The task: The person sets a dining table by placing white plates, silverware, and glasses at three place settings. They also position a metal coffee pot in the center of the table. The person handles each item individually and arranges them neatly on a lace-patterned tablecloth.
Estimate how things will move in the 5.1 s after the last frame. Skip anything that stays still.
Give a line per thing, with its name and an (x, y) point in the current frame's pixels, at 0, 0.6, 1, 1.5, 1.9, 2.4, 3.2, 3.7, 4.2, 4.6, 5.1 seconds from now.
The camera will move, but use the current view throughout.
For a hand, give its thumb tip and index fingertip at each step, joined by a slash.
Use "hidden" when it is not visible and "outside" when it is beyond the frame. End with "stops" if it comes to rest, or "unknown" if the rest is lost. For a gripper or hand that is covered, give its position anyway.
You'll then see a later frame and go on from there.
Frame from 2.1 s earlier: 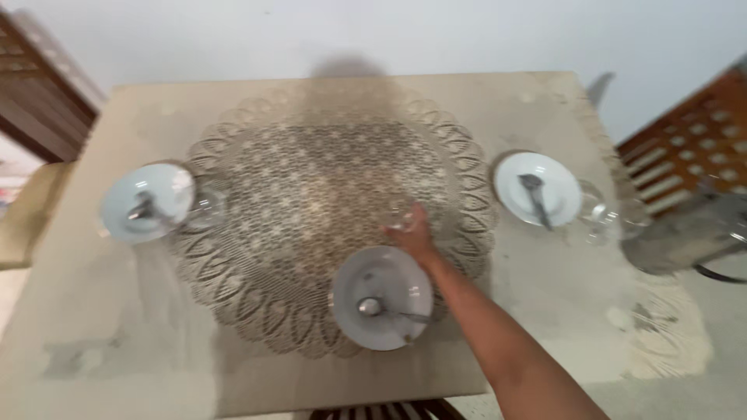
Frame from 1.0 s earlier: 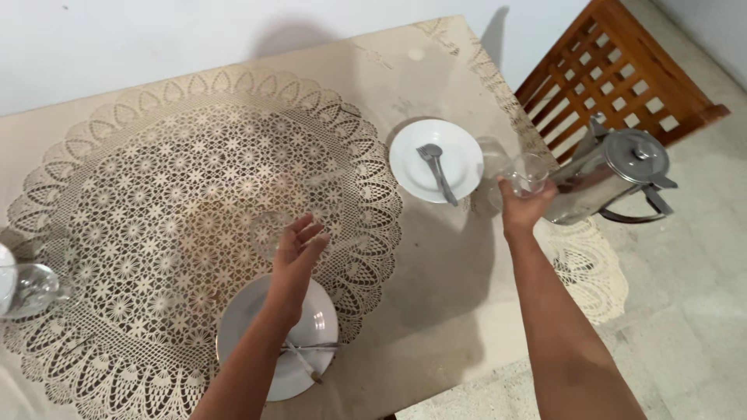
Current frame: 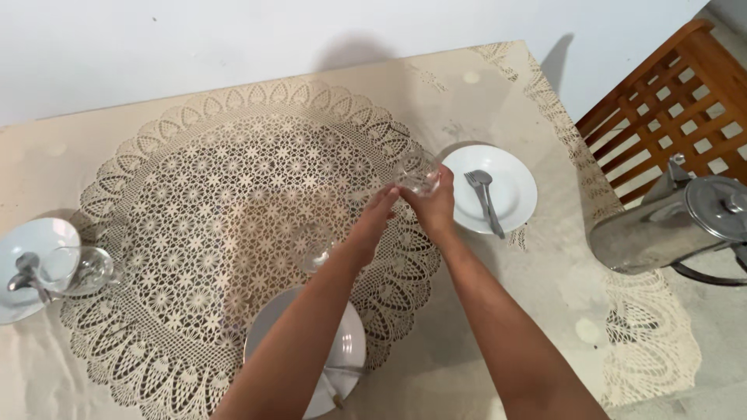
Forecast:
metal coffee pot: (675, 224) (675, 224) (675, 224) (671, 209) (582, 199) (394, 221) (268, 132) (277, 135) (276, 137) (277, 137) (271, 141)
left hand: (395, 192)/(395, 183) (406, 201)/(401, 194) (515, 233)/(510, 224) (537, 267)/(532, 254) (487, 216)/(484, 198) (324, 233)/(326, 203) (144, 277)/(162, 253) (165, 303)/(179, 285) (164, 302)/(179, 283) (159, 300)/(176, 282) (95, 314)/(119, 279)
right hand: (398, 188)/(439, 165) (444, 180)/(479, 161) (717, 264)/outside (733, 236)/(714, 236) (673, 211)/(646, 220) (467, 204)/(452, 214) (310, 107)/(303, 114) (312, 115)/(308, 130) (310, 114)/(309, 125) (308, 122)/(312, 124) (271, 112)/(298, 87)

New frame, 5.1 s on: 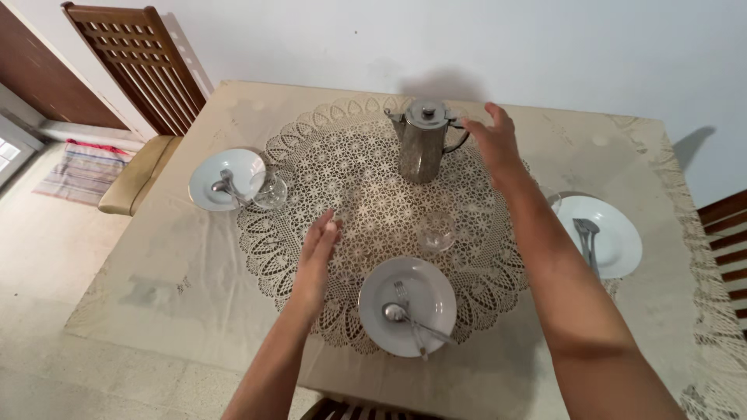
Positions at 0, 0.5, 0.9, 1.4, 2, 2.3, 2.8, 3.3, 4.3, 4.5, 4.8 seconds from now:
left hand: (330, 227)/(332, 210) (286, 306)/(304, 283) (256, 378)/(277, 363) outside outside outside (181, 375)/(224, 341) (166, 302)/(203, 278) (55, 242)/(101, 234) (55, 241)/(103, 236) (89, 211)/(135, 209)
right hand: (469, 121)/(489, 106) (451, 314)/(451, 288) outside/(381, 401) outside outside outside (456, 415)/(449, 382) (406, 297)/(409, 288) (207, 331)/(222, 327) (200, 336)/(216, 331) (232, 264)/(248, 261)

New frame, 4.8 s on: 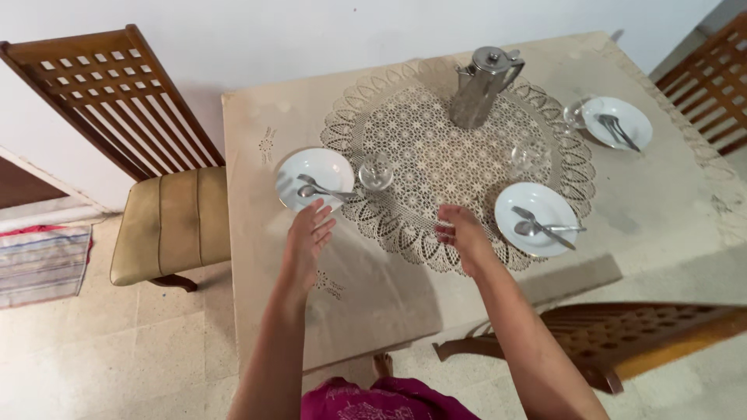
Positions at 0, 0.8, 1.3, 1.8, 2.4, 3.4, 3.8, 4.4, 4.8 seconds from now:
clear drinking glass: (376, 173) (376, 173) (376, 173) (377, 175) (436, 167) (442, 163) stops
white plate: (315, 181) (315, 181) (318, 185) (316, 187) (341, 208) (403, 240) (419, 246) (447, 242) (458, 229)
metal spoon and fork bunch: (321, 190) (321, 190) (323, 193) (320, 195) (346, 216) (400, 244) (417, 251) (500, 214) (546, 209)
left hand: (306, 208)/(319, 202) (276, 189)/(276, 194) (289, 204)/(289, 203) (290, 208)/(288, 203) (311, 229)/(309, 224) (373, 256)/(371, 248) (391, 266)/(387, 256) (423, 266)/(414, 255) (439, 260)/(428, 252)
right hand: (444, 211)/(442, 209) (401, 164)/(409, 164) (407, 173)/(398, 181) (399, 164)/(382, 168) (457, 158)/(439, 161) (406, 242)/(421, 220) (433, 262)/(434, 242) (519, 229)/(522, 223) (563, 225)/(561, 216)

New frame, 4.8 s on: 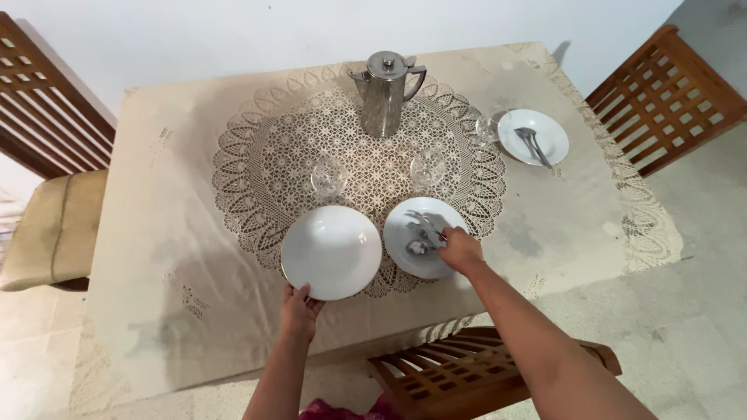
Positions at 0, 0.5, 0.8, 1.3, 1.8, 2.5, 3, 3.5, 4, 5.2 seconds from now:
white plate: (331, 252) (356, 244) (370, 242) (417, 236) (414, 243) (414, 241) (402, 244) stops
white plate: (532, 138) (532, 138) (532, 138) (532, 138) (532, 138) (532, 138) (532, 138) (532, 138) (533, 147) (478, 195)
metal spoon and fork bunch: (430, 231) (432, 243) (441, 234) (486, 203) (503, 208) (488, 199) (534, 135) (543, 139) (538, 145) (526, 150)
metal spoon and fork bunch: (420, 244) (428, 248) (440, 234) hidden hidden hidden hidden hidden hidden hidden
left hand: (307, 285)/(301, 275) (325, 275)/(320, 264) (338, 269)/(335, 258) (387, 257)/(382, 249) (393, 268)/(386, 260) (399, 271)/(390, 269) (392, 257)/(374, 268) (504, 177)/(497, 181) (519, 166)/(507, 163) (453, 218)/(440, 212)
right hand: (441, 250)/(442, 239) (447, 258)/(445, 246) (457, 254)/(461, 251) (490, 218)/(490, 218) (509, 226)/(511, 227) (496, 221)/(498, 222) (536, 154)/(534, 157) (538, 150)/(549, 143) (538, 158)/(541, 155) (520, 164)/(517, 166)

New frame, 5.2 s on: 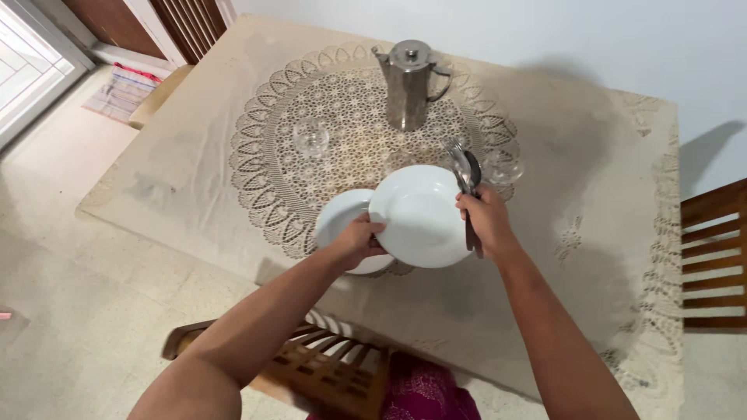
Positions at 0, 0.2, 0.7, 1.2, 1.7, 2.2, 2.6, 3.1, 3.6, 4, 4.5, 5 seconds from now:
clear drinking glass: (312, 138) (312, 138) (312, 138) (312, 138) (312, 138) (312, 138) (312, 138) (312, 138) (312, 138) (312, 138) (318, 136) (307, 157)
white plate: (423, 216) (382, 227) (351, 225) (356, 224) stops
metal spoon and fork bunch: (469, 187) (440, 196) (433, 226) (436, 223) (419, 226) (397, 223) (379, 225) (374, 229) (381, 234) (377, 237) (373, 240) (369, 243)
left hand: (382, 224)/(383, 215) (345, 231)/(348, 222) (322, 231)/(324, 222) (326, 230)/(326, 226) (326, 231)/(322, 233) (328, 230)/(320, 235) (314, 220)/(311, 227) (318, 226)/(316, 232) (305, 220)/(304, 227) (281, 182)/(283, 189) (270, 163)/(275, 168) (280, 149)/(306, 160)
right hand: (461, 201)/(459, 201) (425, 213)/(425, 213) (411, 241)/(411, 242) (416, 235)/(415, 237) (401, 235)/(399, 235) (377, 230)/(377, 226) (375, 238)/(379, 231) (369, 238)/(371, 225) (351, 202)/(362, 188) (347, 128)/(346, 141) (337, 122)/(333, 139) (334, 143)/(325, 156)

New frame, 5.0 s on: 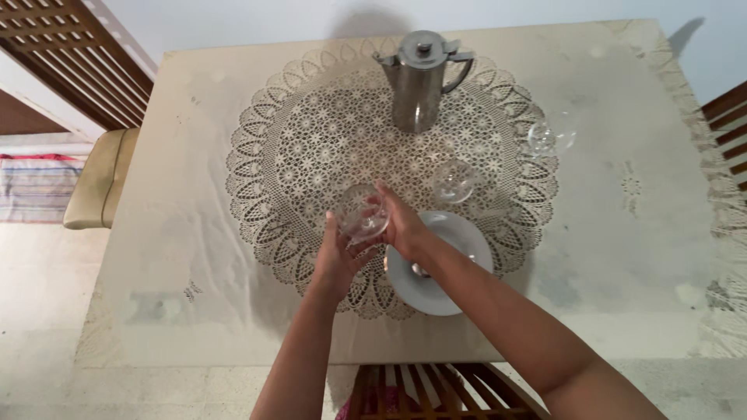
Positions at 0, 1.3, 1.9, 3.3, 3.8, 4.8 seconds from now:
clear drinking glass: (454, 181) (453, 182) (465, 231) (445, 251) (451, 259) (459, 265)
clear drinking glass: (363, 212) (392, 255) (393, 275) (422, 291) (424, 297) (435, 305)
left hand: (329, 215)/(352, 213) (356, 249)/(383, 244) (359, 265)/(384, 264) (395, 277)/(411, 274) (398, 279)/(414, 276) (420, 289)/(421, 278)
right hand: (384, 183)/(369, 199) (472, 158)/(456, 169) (489, 203)/(465, 214) (467, 229)/(451, 238) (470, 236)/(450, 242) (466, 249)/(455, 248)

